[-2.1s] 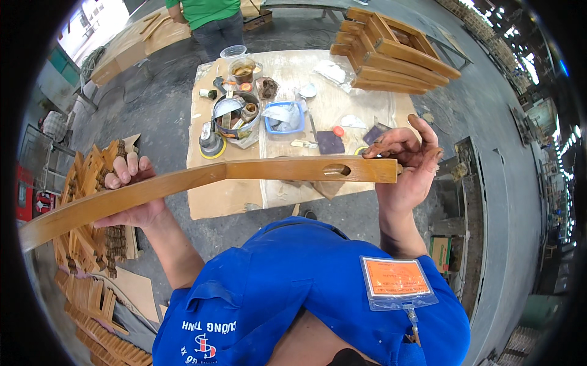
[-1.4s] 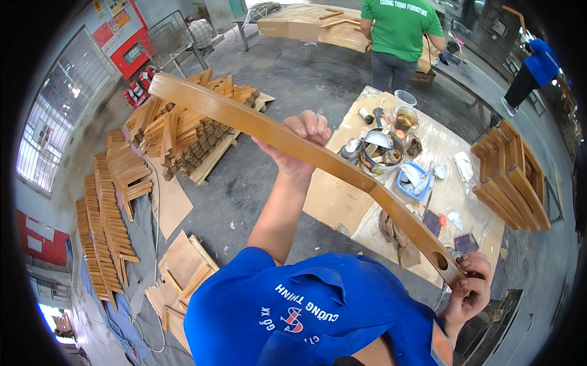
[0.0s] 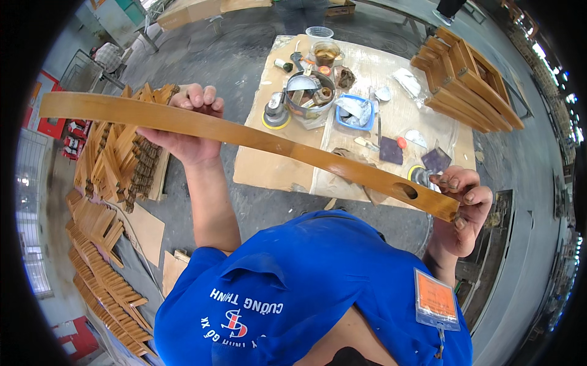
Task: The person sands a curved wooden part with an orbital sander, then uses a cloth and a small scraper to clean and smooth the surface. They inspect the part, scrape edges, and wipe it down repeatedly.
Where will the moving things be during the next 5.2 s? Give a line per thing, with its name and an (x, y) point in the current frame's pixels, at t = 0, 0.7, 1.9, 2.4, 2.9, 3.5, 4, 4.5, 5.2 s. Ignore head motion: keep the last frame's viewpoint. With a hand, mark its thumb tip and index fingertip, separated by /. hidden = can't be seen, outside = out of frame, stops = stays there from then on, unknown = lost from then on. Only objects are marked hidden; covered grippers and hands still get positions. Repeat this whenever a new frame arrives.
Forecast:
L-shaped curved wooden part: (280, 146) (273, 164) (383, 136) (370, 69) (371, 73) (373, 63) (359, 46) (349, 41) (329, 63)
left hand: (133, 137)/(183, 112) (125, 125)/(193, 93) (316, 84)/(327, 66) (294, 68)/(293, 59) (306, 77)/(304, 65) (246, 78)/(261, 63) (214, 81)/(227, 68) (203, 83)/(216, 67) (214, 105)/(223, 97)
right hand: (458, 224)/(466, 201) (467, 204)/(471, 185) (362, 176)/(351, 184) (421, 166)/(391, 172) (420, 164)/(397, 171) (422, 160)/(390, 167) (424, 164)/(383, 171) (425, 156)/(379, 164) (407, 171)/(388, 155)

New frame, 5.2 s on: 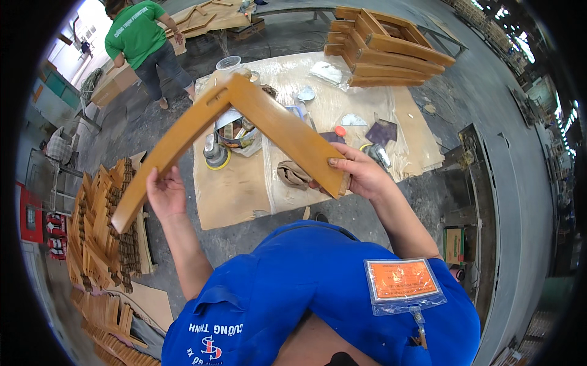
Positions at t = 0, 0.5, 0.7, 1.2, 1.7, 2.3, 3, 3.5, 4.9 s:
L-shaped curved wooden part: (234, 91) (258, 162) (258, 166) (254, 167) (251, 172) (251, 172) (254, 172) (252, 176) (253, 180)
crumpled tan cloth: (293, 175) (293, 175) (293, 175) (293, 175) (293, 175) (293, 175) (333, 180) (300, 169) (347, 110)
left hand: (153, 170)/(159, 161) (215, 214)/(224, 207) (219, 216)/(230, 211) (235, 201)/(241, 205) (260, 193)/(257, 193) (277, 196)/(273, 183) (282, 187)/(287, 167) (279, 192)/(284, 172) (232, 171)/(213, 180)
right hand: (334, 157)/(314, 151) (328, 190)/(322, 179) (322, 188)/(317, 179) (313, 174)/(310, 175) (314, 171)/(311, 171) (305, 155)/(303, 154) (314, 166)/(313, 168) (310, 173)/(311, 169) (355, 113)/(349, 111)

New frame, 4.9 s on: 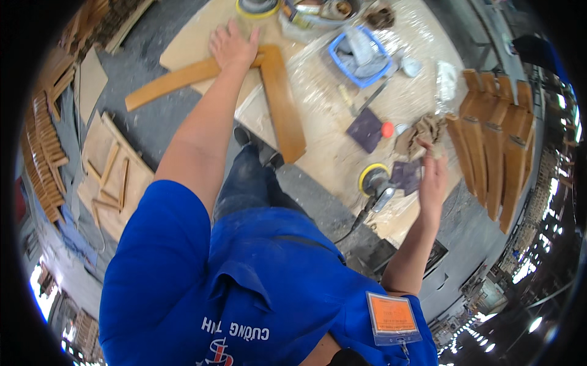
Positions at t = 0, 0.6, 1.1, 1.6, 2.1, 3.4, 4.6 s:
L-shaped curved wooden part: (266, 59) (268, 68) (269, 68) (272, 77) (273, 76) (269, 61) (272, 66)
small white-handled scraper knife: hidden (322, 164) (321, 137) (308, 136) (306, 134) (303, 138) (315, 149)
left hand: (257, 30)/(229, 19) (255, 28)/(229, 17) (256, 27)/(228, 19) (257, 27)/(230, 18) (255, 27)/(230, 17) (243, 34)/(228, 21) (278, 53)/(257, 32)
right hand: (427, 154)/(425, 143) (319, 176)/(317, 154) (322, 145)/(317, 134) (314, 135)/(308, 132) (310, 132)/(309, 127) (304, 134)/(305, 132) (316, 152)/(319, 148)

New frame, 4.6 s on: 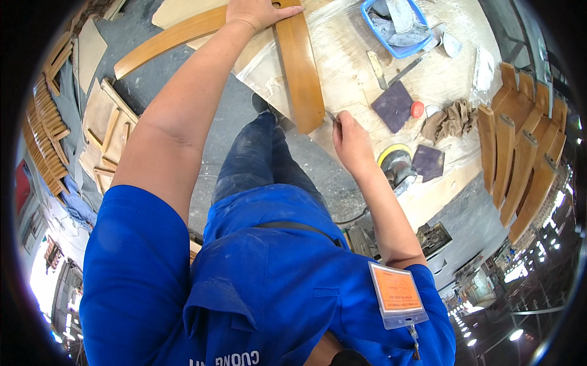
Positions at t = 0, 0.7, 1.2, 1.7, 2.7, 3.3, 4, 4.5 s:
right hand: (335, 125)/(339, 120) (329, 131)/(331, 127) (325, 129)/(329, 128) (328, 130)/(331, 127) (323, 137)/(327, 130) (323, 130)/(327, 125) (331, 128)/(332, 128) (325, 129)/(329, 126)

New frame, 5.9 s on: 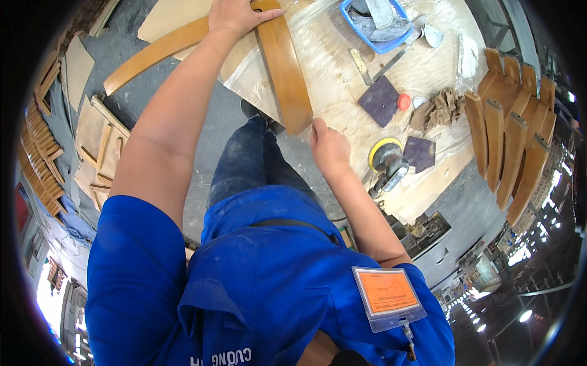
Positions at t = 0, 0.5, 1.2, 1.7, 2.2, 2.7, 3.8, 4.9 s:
small white-handled scraper knife: (314, 124) (319, 118) (316, 116) (343, 98) (354, 92) stops
left hand: (280, 13)/(254, 1) (280, 14)/outside (277, 14)/(252, 4) (268, 11)/(245, 10) (259, 9)/(245, 13) (256, 13)/(245, 15) (260, 17)/(250, 19) outside/(246, 0)
right hand: (314, 131)/(317, 129) (323, 119)/(323, 120) (317, 118)/(320, 122) (339, 101)/(339, 103) (345, 55)/(345, 51) outside outside (307, 119)/(308, 114)

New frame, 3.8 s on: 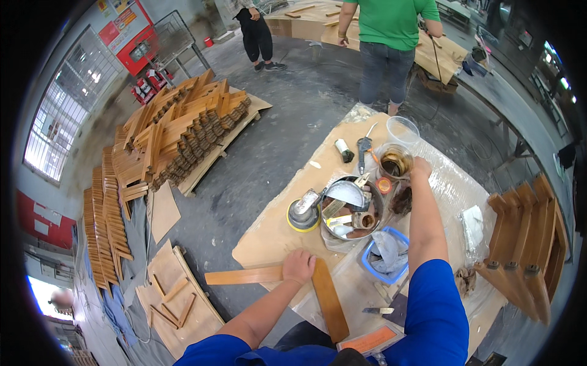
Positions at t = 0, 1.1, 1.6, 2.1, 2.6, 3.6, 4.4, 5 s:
L-shaped curved wooden part: (317, 269) (317, 258) stops
left hand: (314, 258)/(308, 257) (312, 245)/(304, 243) stops
right hand: (411, 162)/(413, 165) (347, 328)/(347, 325) (345, 324)/(350, 321) stops

